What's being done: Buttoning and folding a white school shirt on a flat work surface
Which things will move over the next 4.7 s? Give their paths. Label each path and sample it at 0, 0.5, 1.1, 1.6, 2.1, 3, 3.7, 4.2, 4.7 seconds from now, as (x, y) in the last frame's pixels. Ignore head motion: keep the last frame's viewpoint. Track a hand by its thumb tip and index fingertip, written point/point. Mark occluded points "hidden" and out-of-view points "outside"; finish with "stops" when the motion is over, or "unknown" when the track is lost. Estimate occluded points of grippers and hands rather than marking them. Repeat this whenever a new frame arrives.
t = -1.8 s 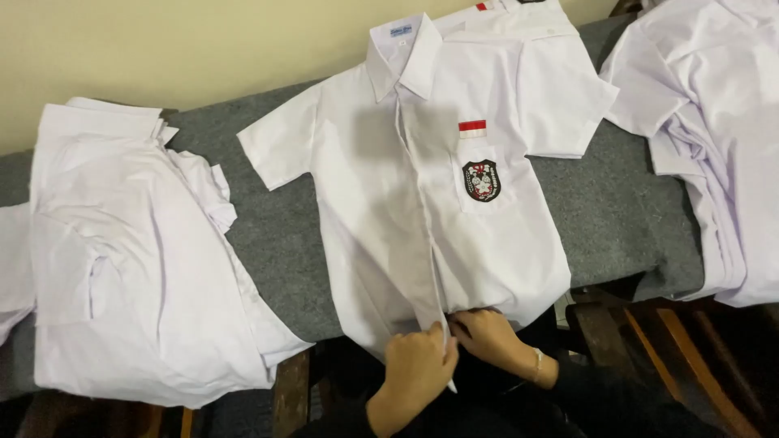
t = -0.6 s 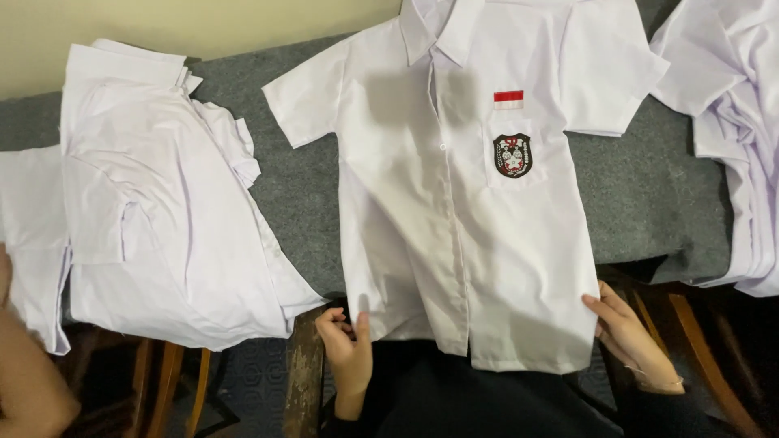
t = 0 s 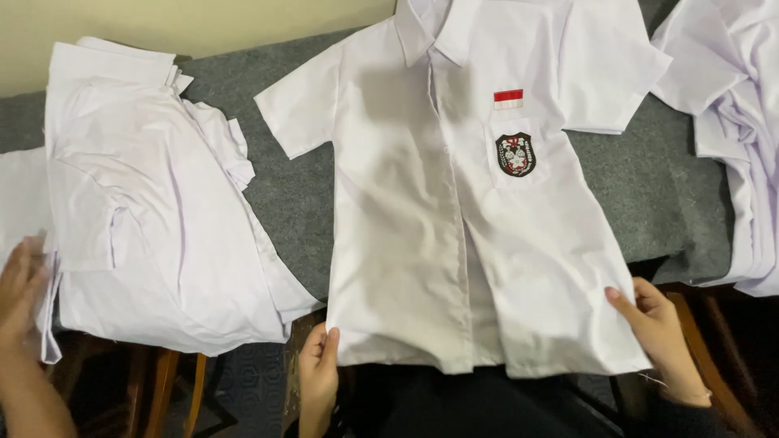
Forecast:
left hand: (333, 330)/(341, 323) (380, 332)/(368, 325) (472, 318)/(459, 270) (404, 211)/(401, 201) (403, 207)/(398, 209) (381, 178)/(378, 183) (201, 46)/(214, 47) (197, 14)/(179, 50) (197, 38)/(201, 21)
right hand: (609, 292)/(612, 298) (578, 321)/(595, 299) (495, 275)/(489, 252) (425, 221)/(423, 210) (426, 221)/(428, 212) (427, 222)/(427, 214) (430, 214)/(431, 211) stops

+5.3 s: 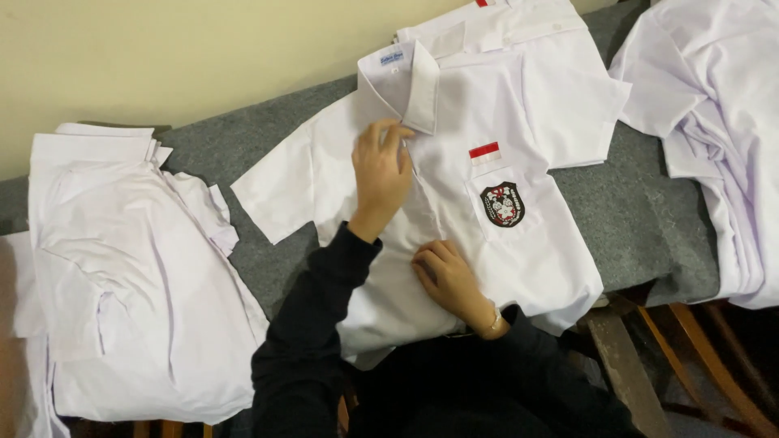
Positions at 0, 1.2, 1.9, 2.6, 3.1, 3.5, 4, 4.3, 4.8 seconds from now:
left hand: (404, 151)/(409, 139) (447, 206)/(459, 193) (449, 208)/(459, 197) (399, 164)/(398, 163) (403, 173)/(411, 168) (414, 174)/(411, 169) (417, 169)/(413, 167) stops
right hand: (413, 265)/(415, 262) (464, 128)/(451, 123) (589, 39)/(620, 6) (423, 173)/(426, 165) (417, 176)/(430, 174) (418, 180)/(429, 171) (438, 169)/(436, 167) (430, 166)/(428, 165) (430, 169)/(440, 169)

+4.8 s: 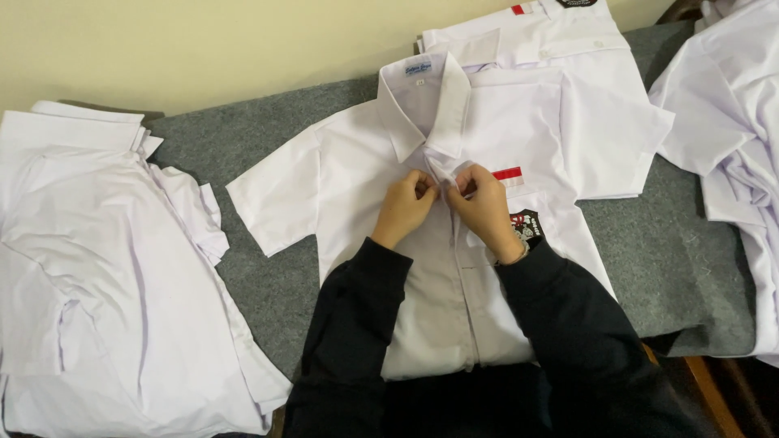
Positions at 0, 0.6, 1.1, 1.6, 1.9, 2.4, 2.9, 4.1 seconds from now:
right hand: (448, 187)/(459, 188) (444, 191)/(447, 187) (446, 189)/(445, 183) (444, 196)/(443, 187) (439, 194)/(441, 183) (446, 187)/(451, 172) (446, 188)/(453, 174) (442, 192)/(451, 164)

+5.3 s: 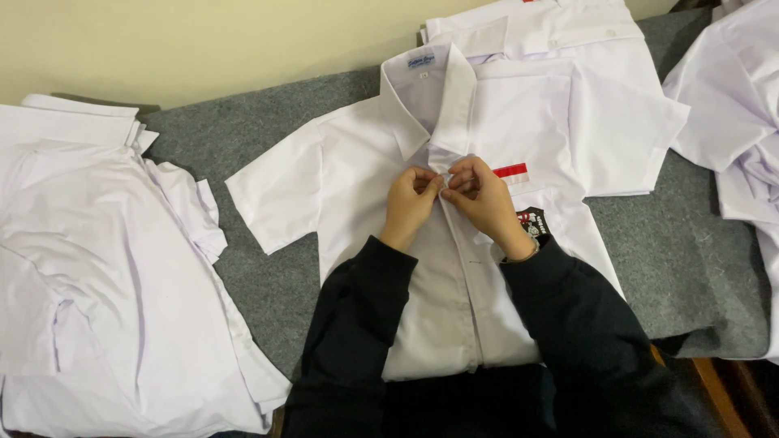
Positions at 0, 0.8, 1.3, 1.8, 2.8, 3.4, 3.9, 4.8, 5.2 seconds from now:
left hand: (441, 177)/(436, 177) (439, 180)/(433, 180) (438, 179)/(437, 175) (434, 179)/(441, 174) (446, 179)/(443, 172) (450, 189)/(445, 174) (445, 190)/(448, 173) (446, 190)/(453, 172) (447, 190)/(454, 177)
right hand: (442, 196)/(452, 174) (442, 194)/(449, 174) (441, 193)/(450, 180) (448, 184)/(442, 183) (455, 191)/(448, 191) (461, 183)/(453, 179) (451, 179)/(448, 175) stops

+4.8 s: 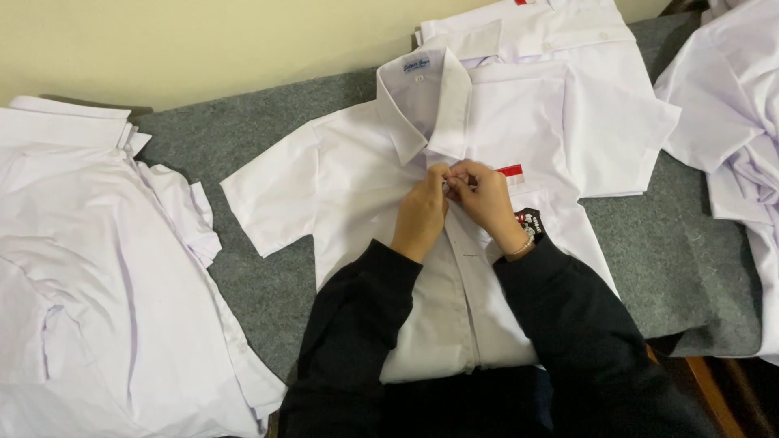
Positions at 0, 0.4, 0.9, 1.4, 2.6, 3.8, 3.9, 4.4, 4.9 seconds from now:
left hand: (442, 193)/(449, 175) (443, 192)/(450, 180) (442, 188)/(439, 169) (441, 193)/(431, 179) (440, 191)/(424, 179) (434, 184)/(419, 171) (434, 183)/(420, 170) (422, 178)/(421, 163) (428, 182)/(423, 156)
right hand: (446, 180)/(446, 177) (448, 179)/(447, 177) (445, 177)/(441, 172) (445, 177)/(445, 177) (443, 188)/(440, 175) (440, 187)/(443, 175) (437, 193)/(442, 176) (447, 197)/(449, 167) (469, 365)/(468, 327)

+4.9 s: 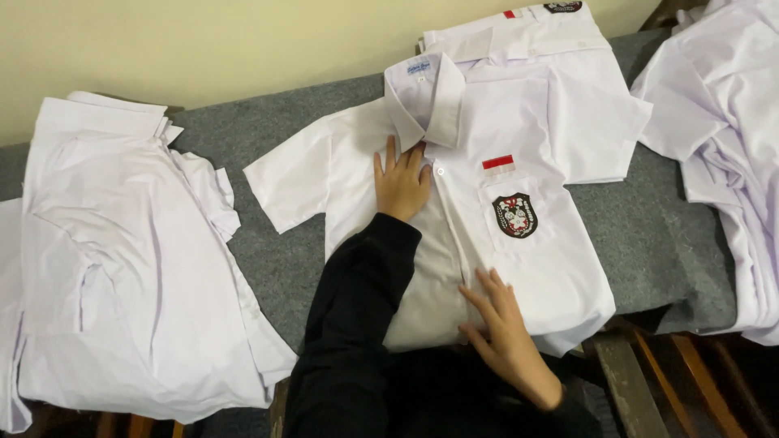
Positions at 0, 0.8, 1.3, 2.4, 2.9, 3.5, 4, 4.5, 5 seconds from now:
left hand: (427, 166)/(422, 145) (424, 154)/(424, 138) (407, 163)/(414, 151) (425, 133)/(416, 113) (428, 136)/(413, 119) (420, 132)/(410, 121) (419, 137)/(402, 117) (432, 140)/(432, 145) (423, 126)/(416, 121)
right hand: (464, 327)/(462, 289) (474, 382)/(486, 396) (467, 371)/(457, 360) (503, 336)/(475, 325) (511, 344)/(499, 334) (511, 418)/outside (504, 404)/(521, 380) (495, 408)/(490, 411) (493, 409)/(487, 410)

